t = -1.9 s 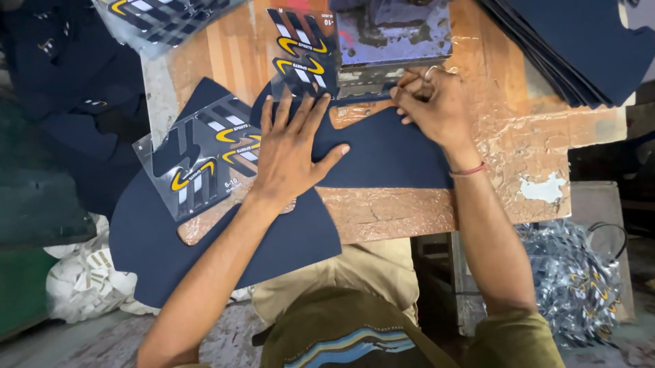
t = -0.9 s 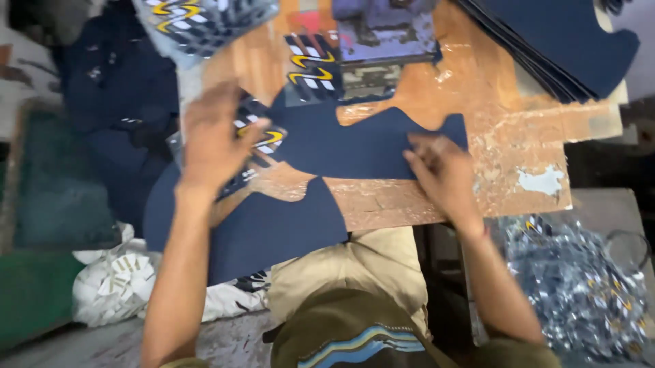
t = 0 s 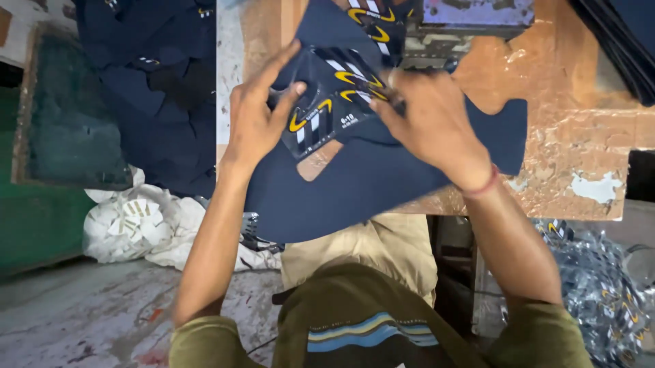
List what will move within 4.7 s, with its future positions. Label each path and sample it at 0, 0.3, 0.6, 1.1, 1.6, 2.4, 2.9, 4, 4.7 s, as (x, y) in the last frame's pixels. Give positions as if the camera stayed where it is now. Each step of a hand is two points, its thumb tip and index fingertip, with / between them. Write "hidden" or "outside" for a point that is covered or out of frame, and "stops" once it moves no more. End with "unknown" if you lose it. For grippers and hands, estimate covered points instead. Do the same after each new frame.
navy fabric shoe upper: (317, 199) (314, 199) (314, 195) (150, 119) hidden hidden hidden hidden hidden
navy fabric shoe upper: (491, 138) (491, 138) (491, 138) (491, 138) (491, 138) (442, 128) (382, 176) (267, 197) (267, 197)
navy fabric shoe upper: hidden hidden hidden hidden hidden outside outside (416, 176) (419, 134)
clear logo transfer sheet: (330, 100) (319, 99) (338, 309) (483, 156) (645, 309) hidden hidden hidden hidden
clear logo transfer sheet: (381, 22) (381, 22) (381, 22) (381, 22) (381, 22) (381, 22) (332, 94) (240, 124) (240, 124)
clear logo transfer sheet: hidden hidden hidden hidden outside (572, 173) outside outside (631, 95)
left hand: (305, 87)/(296, 44) (299, 69)/(301, 62) (294, 64)/(289, 85) (102, 147)/(93, 138) outside (380, 75)/(352, 15) (316, 119)/(292, 70) (406, 141)/(387, 65) (411, 86)/(387, 23)
right hand: (376, 104)/(383, 94) (350, 79)/(350, 68) (362, 294)/(349, 296) (530, 158)/(534, 154) (649, 264)/(651, 248) (585, 183)/(594, 168) (629, 35)/(654, 11) (465, 134)/(482, 90) (500, 121)/(581, 73)

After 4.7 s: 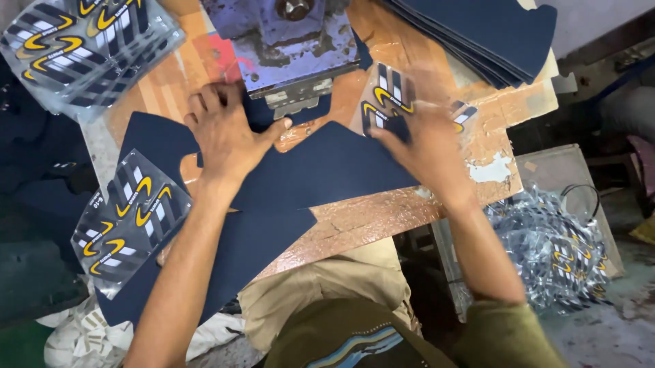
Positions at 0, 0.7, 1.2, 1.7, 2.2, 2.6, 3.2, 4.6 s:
navy fabric shoe upper: (220, 256) (220, 256) (220, 256) (220, 256) (220, 256) (220, 256) (224, 277) outside
clear logo transfer sheet: (130, 222) (130, 222) (130, 222) (130, 222) (130, 222) (130, 222) (148, 233) (418, 168)
clear logo transfer sheet: (409, 107) (272, 188) (242, 97) (246, 95) (247, 91) (251, 94) (245, 104) (245, 104)
left hand: (286, 128)/(238, 84) (295, 173)/(279, 134) (289, 168)/(256, 126) (291, 168)/(263, 129) (291, 167)/(264, 127) (292, 169)/(265, 129) (147, 201)/(102, 205) (55, 280)/(46, 272)
right hand: (371, 132)/(411, 74) (378, 199)/(369, 176) (328, 107)/(336, 105) (335, 106)/(334, 90) (334, 107)/(331, 93) (337, 109)/(335, 89) (275, 193)/(263, 176) (356, 174)/(319, 159)

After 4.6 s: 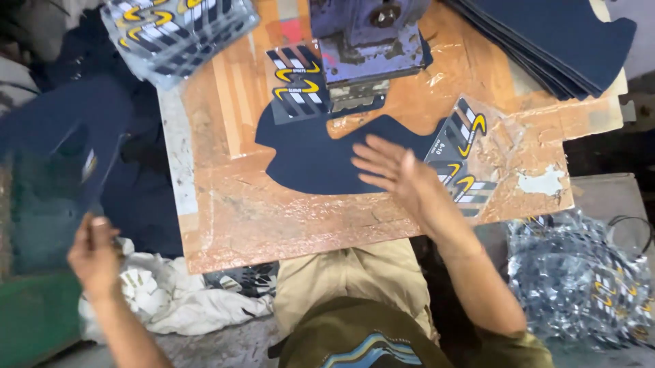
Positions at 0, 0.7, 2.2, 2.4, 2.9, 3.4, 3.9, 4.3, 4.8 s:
navy fabric shoe upper: (327, 164) (354, 164) (274, 244) (230, 239) stops
navy fabric shoe upper: (542, 41) (542, 41) outside (561, 24) (346, 214) (354, 156) (348, 145) stops
clear logo transfer sheet: (471, 158) (510, 163) (510, 157) (510, 157) (510, 157) (510, 157) (510, 157) (532, 174) (379, 87)
clear logo transfer sheet: (309, 82) (309, 82) (209, 177) (188, 179) stops
left hand: (101, 222)/(94, 214) (296, 144)/(261, 104) (228, 216)/(167, 172) (284, 181)/(247, 125) (346, 185)/(318, 113) (324, 103)/(290, 53) (336, 109)/(305, 71) (329, 154)/(313, 109) (345, 151)/(325, 107)
right hand: (408, 155)/(367, 140) (487, 175)/(493, 187) (527, 18)/(534, 2) (609, 17)/(604, 14) (389, 263)/(381, 244) (383, 105)/(397, 70) (434, 148)/(469, 124) (585, 190)/(581, 184) (422, 81)/(421, 68)

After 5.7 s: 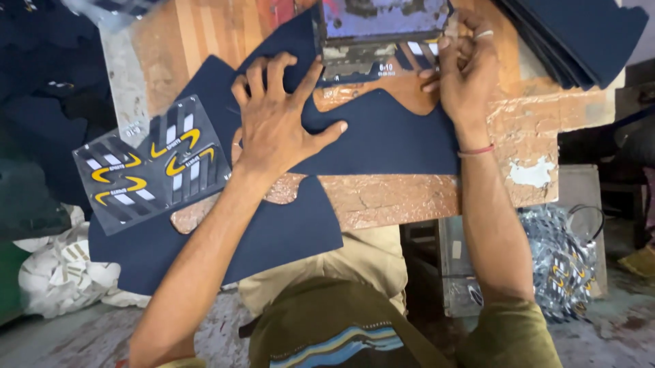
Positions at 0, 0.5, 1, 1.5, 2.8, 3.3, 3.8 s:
navy fabric shoe upper: (210, 250) (210, 250) (223, 244) (171, 256) hidden hidden hidden
navy fabric shoe upper: (353, 138) (353, 138) (353, 138) (353, 138) (353, 138) (353, 138) (332, 148)
clear logo transfer sheet: (387, 61) (394, 53) (180, 148) stops
clear logo transfer sheet: (152, 166) (152, 166) (163, 183) (188, 339) (488, 140) (504, 141) (497, 150)
left hand: (340, 129)/(318, 66) (338, 130)/(319, 67) (165, 156)/(125, 154) (225, 341)/(230, 327) (257, 190)/(241, 156) (272, 68)/(244, 13) (302, 52)/(280, 29)
right hand: (445, 39)/(456, 16) (453, 50)/(464, 24) (349, 171)/(349, 167) (186, 126)/(153, 102) (462, 159)/(470, 153) (469, 148)/(470, 151) (513, 110)/(521, 105)

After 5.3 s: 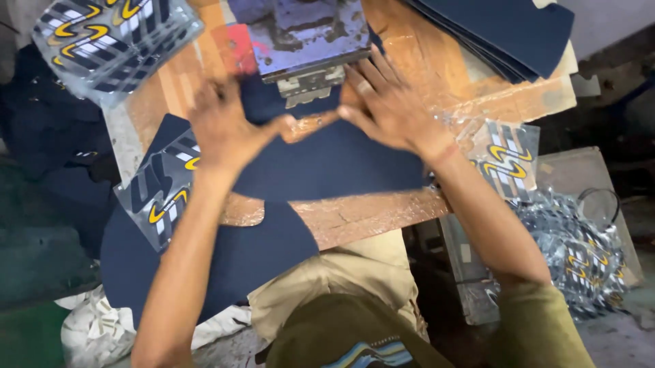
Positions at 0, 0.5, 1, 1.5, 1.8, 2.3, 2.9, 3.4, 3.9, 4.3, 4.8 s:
navy fabric shoe upper: (220, 261) (220, 261) (220, 261) (220, 261) (220, 261) (220, 261) (220, 261) (191, 282) (253, 260) (257, 251) (81, 232)
navy fabric shoe upper: (317, 164) (308, 160) (282, 168) stops
clear logo transfer sheet: (169, 189) (169, 189) (169, 189) (169, 189) (169, 189) (169, 189) (169, 189) (142, 232) (228, 186) (281, 316) (384, 149)
clear logo transfer sheet: (489, 155) (489, 155) (432, 163) (333, 87) (333, 83) (333, 82) (334, 85) (314, 90) stops
left hand: (289, 124)/(232, 80) (283, 122)/(247, 84) (296, 159)/(271, 113) (297, 159)/(262, 112) (297, 147)/(267, 103) (297, 146)/(268, 100) (295, 149)/(272, 107) (106, 238)/(97, 240) (208, 164)/(176, 126) (208, 135)/(211, 129) (43, 279)/(21, 272)
right hand: (343, 115)/(351, 69) (369, 124)/(391, 94) (479, 158)/(501, 121) (373, 71)/(372, 65) (377, 64)/(377, 42) (377, 60)/(380, 40) (378, 67)/(377, 47) (365, 202)/(371, 162) (262, 145)/(255, 140) (308, 301)/(298, 305) (422, 145)/(427, 135)

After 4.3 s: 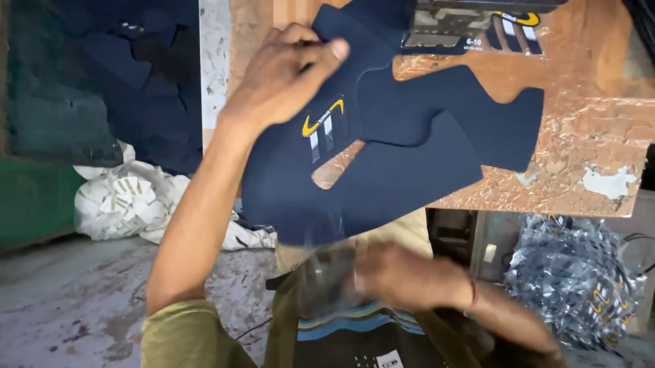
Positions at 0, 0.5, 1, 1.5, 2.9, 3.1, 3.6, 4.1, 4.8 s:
navy fabric shoe upper: (333, 199) (152, 116) hidden hidden hidden hidden hidden hidden hidden
navy fabric shoe upper: (435, 102) (435, 102) (435, 102) (435, 102) (346, 193) (296, 212) stops
navy fabric shoe upper: hidden hidden outside outside outside outside (399, 188) (410, 131) (414, 132)
clear logo transfer sheet: (333, 271) (496, 140) outside hidden hidden hidden hidden hidden hidden
clear logo transfer sheet: (476, 33) (476, 33) (476, 33) (476, 33) (332, 81) (272, 105) stops
clear logo transfer sheet: hidden hidden outside outside (582, 171) (582, 171) (582, 171) (582, 171) (647, 213)
left hand: (338, 57)/(329, 52) (104, 149)/(84, 135) outside outside (266, 100)/(241, 87) (230, 126)/(190, 92) (409, 160)/(392, 78) (394, 69)/outside (395, 121)/(399, 69)
right hand: (365, 266)/(355, 267) (544, 151)/(554, 141) (652, 244)/outside (530, 182)/(541, 163) outside outside (448, 218)/(458, 187) (464, 76)/(494, 27) outside

